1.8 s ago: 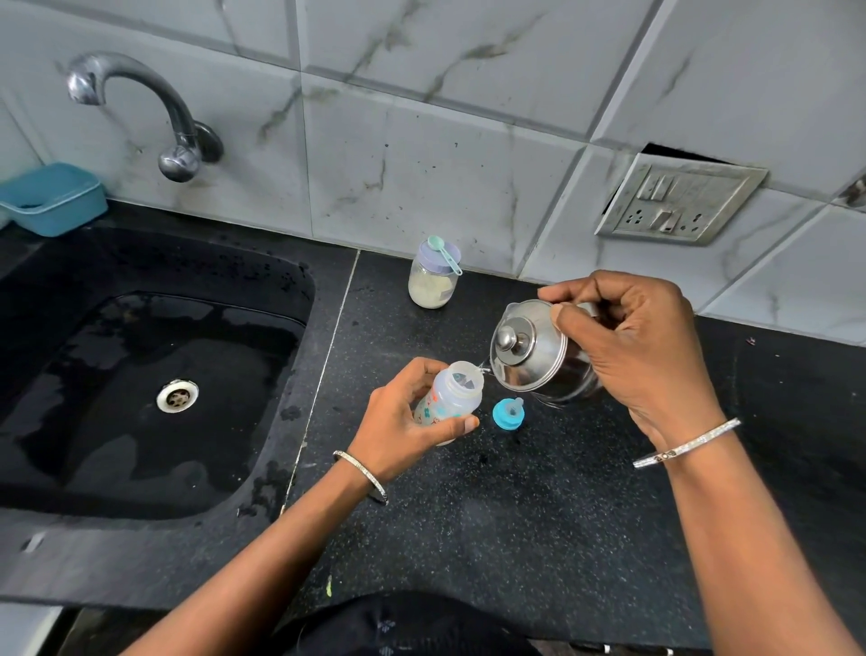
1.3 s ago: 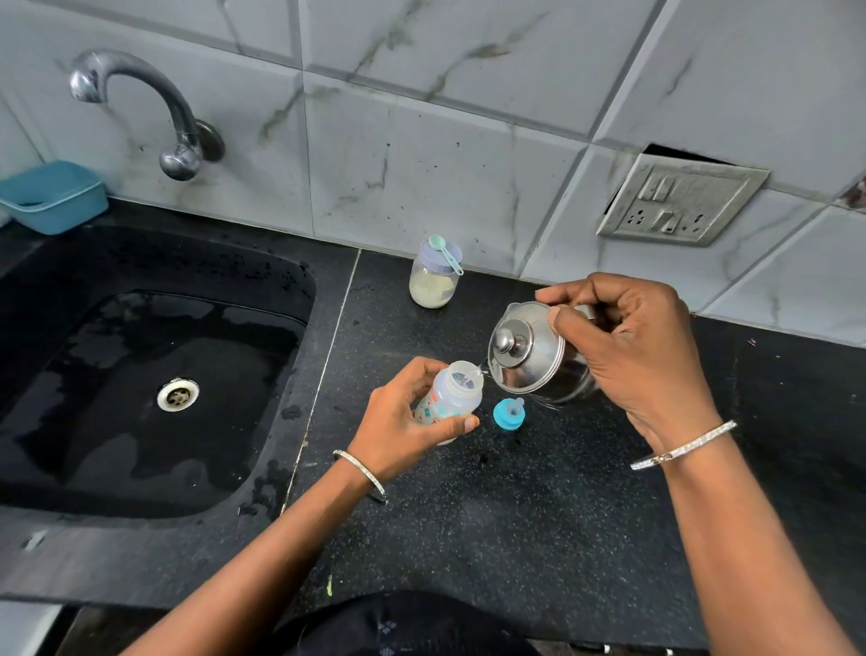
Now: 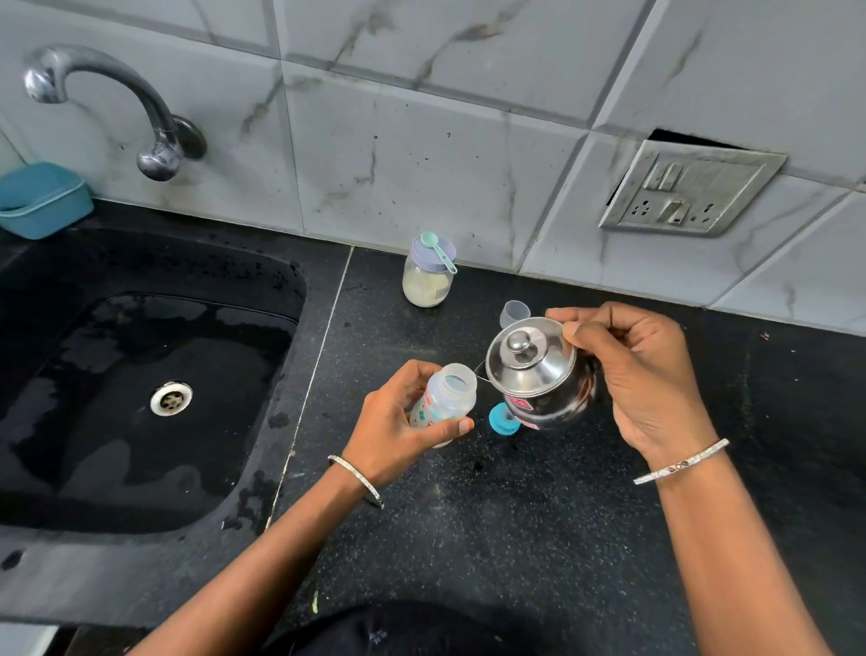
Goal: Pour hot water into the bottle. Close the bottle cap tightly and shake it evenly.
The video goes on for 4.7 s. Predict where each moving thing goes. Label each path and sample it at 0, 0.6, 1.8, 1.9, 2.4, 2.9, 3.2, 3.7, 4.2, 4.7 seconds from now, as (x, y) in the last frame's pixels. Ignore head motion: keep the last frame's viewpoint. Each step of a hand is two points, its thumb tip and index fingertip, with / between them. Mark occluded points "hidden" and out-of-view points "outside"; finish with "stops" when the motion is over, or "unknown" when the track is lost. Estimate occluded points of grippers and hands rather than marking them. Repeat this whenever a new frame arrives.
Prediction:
translucent printed baby bottle: (441, 404) (450, 400) (449, 361) (452, 359) (451, 368) (453, 377) (452, 390) (449, 414) (460, 428) (458, 425)
small lidded steel pot: (540, 372) (544, 359) (588, 325) stops
blue screw ring with nipple: (503, 419) (503, 419) (503, 419) (503, 419) (503, 419) (503, 419) (503, 416) (489, 386) (496, 397) (494, 392)
left hand: (470, 421)/(446, 380) (481, 418)/(453, 378) (479, 373)/(448, 343) (480, 370)/(448, 343) (480, 379)/(449, 351) (482, 392)/(450, 356) (479, 411)/(449, 370) (484, 434)/(462, 385) (497, 445)/(482, 393) (496, 444)/(484, 390)
right hand: (566, 332)/(563, 334) (561, 321)/(564, 324) (618, 323)/(637, 330) (614, 323)/(632, 329) (611, 316)/(619, 320) (498, 424)/(511, 394) (495, 427)/(498, 392) (491, 413)/(467, 362) (466, 395)/(513, 396) (468, 415)/(518, 396)

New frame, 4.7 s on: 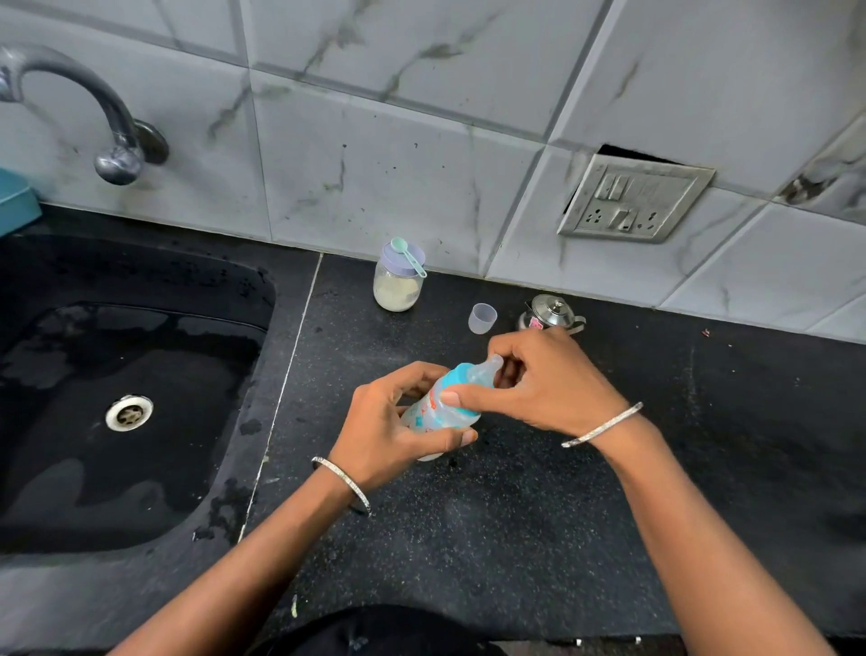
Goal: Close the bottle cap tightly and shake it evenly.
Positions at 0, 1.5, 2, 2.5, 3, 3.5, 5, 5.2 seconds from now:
translucent printed baby bottle: (434, 417) (444, 405) (436, 395) (420, 386) (436, 396) (434, 374) (425, 372) (429, 380)
blue screw ring with nipple: (467, 383) (478, 371) (466, 365) (451, 358) (461, 359) (459, 347) (445, 338) (451, 345)
clear plastic bottle cap: (482, 318) (482, 318) (482, 318) (482, 318) (482, 318) (482, 318) (498, 297) (484, 313)
left hand: (470, 432)/(457, 383) (482, 422)/(467, 370) (478, 411)/(459, 363) (460, 397)/(439, 350) (465, 403)/(455, 364) (469, 385)/(451, 345) (456, 373)/(434, 339) (462, 381)/(442, 346)
right hand: (445, 404)/(489, 387) (468, 391)/(466, 343) (457, 381)/(458, 348) (440, 372)/(449, 345) (455, 373)/(445, 343) (448, 356)/(450, 339) (496, 293)/(505, 280) (471, 313)/(490, 293)

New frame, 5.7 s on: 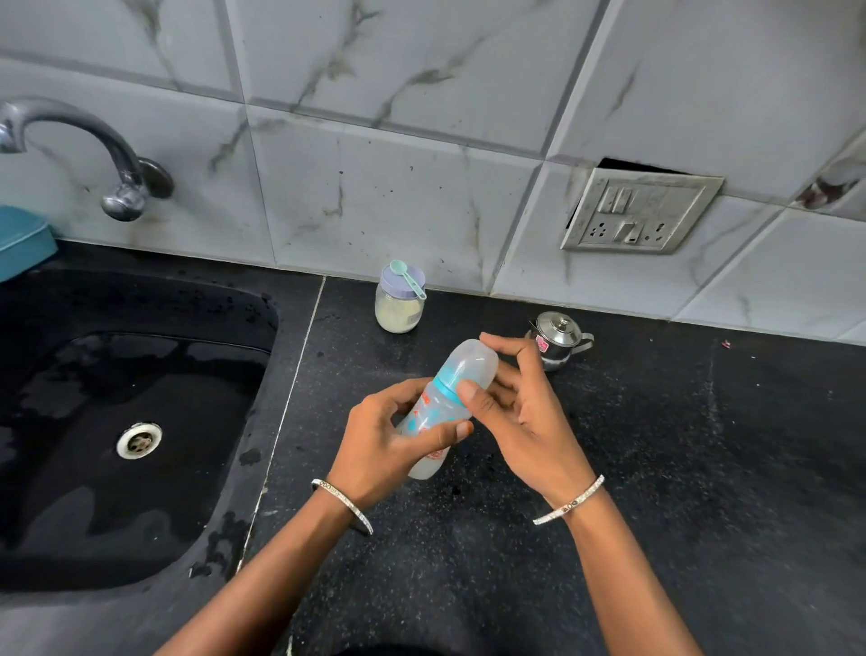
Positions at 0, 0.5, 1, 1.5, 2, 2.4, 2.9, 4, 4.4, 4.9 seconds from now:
translucent printed baby bottle: (433, 429) (447, 443) (449, 446) (435, 435) (448, 443) (517, 413) (524, 428) (507, 459) (510, 467) (554, 413)
blue screw ring with nipple: (455, 383) (476, 386) (484, 390) (468, 379) (473, 394) (564, 385) (570, 392) (523, 405) (531, 414) (605, 390)
clear plastic bottle cap: (470, 367) (489, 366) (500, 370) (482, 358) (484, 378) (582, 377) (588, 380) (530, 384) (541, 394) (623, 383)
left hand: (471, 426)/(457, 390) (471, 421)/(482, 414) (481, 424)/(489, 418) (459, 411)/(474, 413) (479, 421)/(454, 381) (436, 398)/(432, 403) (393, 427)/(369, 396) stops
right hand: (456, 391)/(481, 346) (419, 513)/(497, 333) (421, 499)/(506, 343) (453, 428)/(492, 329) (434, 459)/(496, 356) (511, 413)/(585, 347) (527, 424)/(594, 352) (505, 452)/(547, 355) (511, 455)/(562, 360) (565, 402)/(630, 357)

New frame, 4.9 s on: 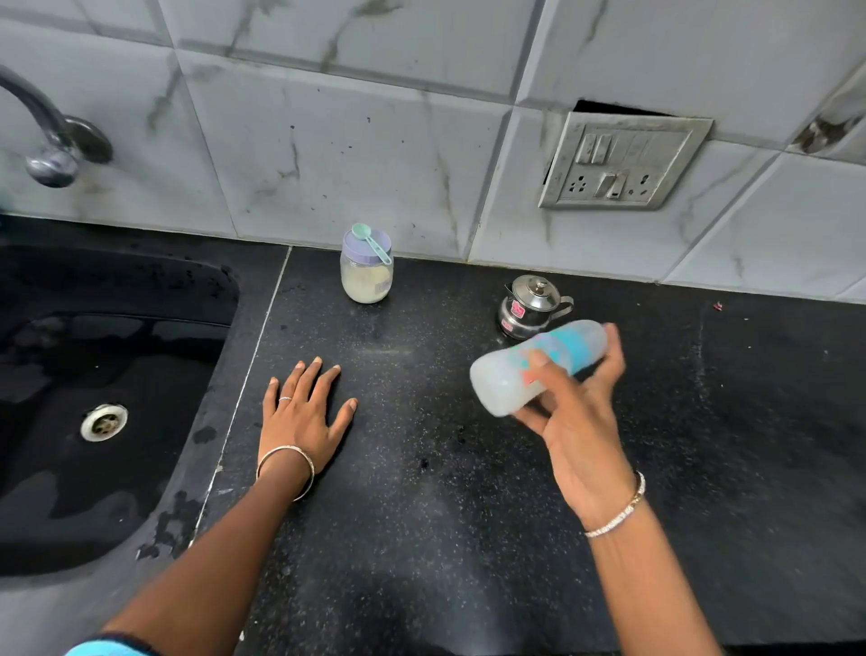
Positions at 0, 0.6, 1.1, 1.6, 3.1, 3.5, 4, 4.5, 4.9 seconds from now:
translucent printed baby bottle: (514, 377) (494, 406) (481, 393) (467, 410) (445, 412) (488, 373) (455, 419) (480, 368) (454, 402)
blue screw ring with nipple: (568, 350) (527, 353) (522, 345) (497, 355) (476, 358) (541, 351) (480, 362) (536, 346) (497, 350)
clear plastic bottle cap: (586, 341) (541, 336) (539, 329) (507, 337) (487, 339) (558, 344) (489, 343) (556, 338) (514, 333)
right hand: (524, 364)/(597, 314) (494, 387)/(562, 307) (481, 384)/(542, 298) (463, 390)/(525, 302) (452, 385)/(491, 317) (502, 359)/(547, 322) (463, 390)/(502, 320) (490, 360)/(538, 321) (468, 387)/(497, 328)

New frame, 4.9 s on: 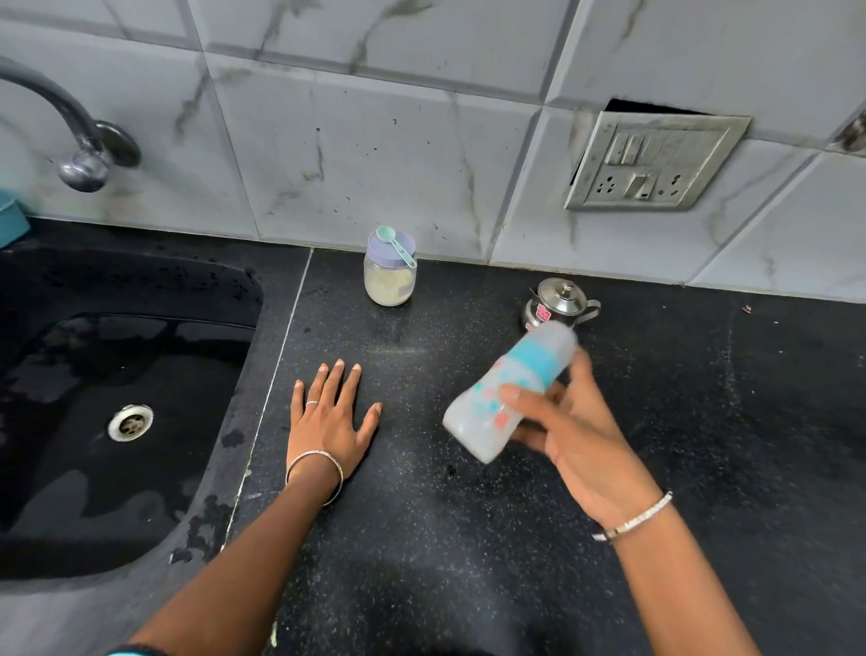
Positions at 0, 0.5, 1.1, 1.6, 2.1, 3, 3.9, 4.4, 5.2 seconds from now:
translucent printed baby bottle: (490, 413) (518, 372) (507, 379) (497, 398) (507, 422) (506, 429) (501, 440) (537, 376) (488, 434)
blue screw ring with nipple: (534, 360) (574, 341) (556, 345) (534, 355) (530, 367) (535, 376) (525, 382) (597, 354) (513, 376)
clear plastic bottle cap: (552, 342) (594, 333) (576, 332) (547, 340) (539, 348) (547, 355) (534, 362) (618, 345) (523, 355)
right hand: (506, 398)/(532, 336) (535, 359)/(558, 327) (524, 368)/(552, 326) (523, 386)/(510, 355) (508, 400)/(503, 364) (507, 402)/(562, 320) (498, 406)/(534, 329) (547, 360)/(613, 317) (488, 405)/(534, 322)

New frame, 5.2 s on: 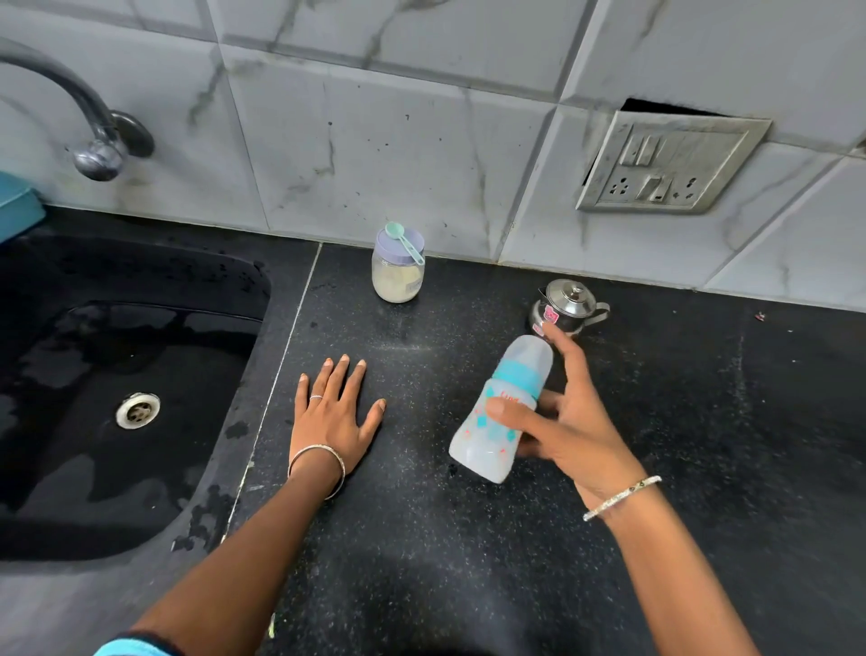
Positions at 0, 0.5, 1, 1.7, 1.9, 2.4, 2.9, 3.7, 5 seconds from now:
translucent printed baby bottle: (491, 434) (528, 376) (505, 423) (506, 432) (529, 376) (524, 410) (514, 382) (497, 441) (493, 440)
blue screw ring with nipple: (518, 377) (585, 352) (536, 370) (530, 379) (584, 356) (555, 362) (568, 352) (520, 387) (522, 389)
clear plastic bottle cap: (529, 356) (607, 344) (549, 350) (542, 359) (607, 347) (569, 344) (587, 343) (531, 366) (533, 372)
right hand: (493, 406)/(541, 323) (537, 366)/(597, 321) (510, 395)/(555, 324) (499, 406)/(539, 333) (541, 364)/(597, 325) (527, 382)/(559, 322) (536, 363)/(564, 330) (494, 413)/(529, 332) (502, 409)/(522, 345)

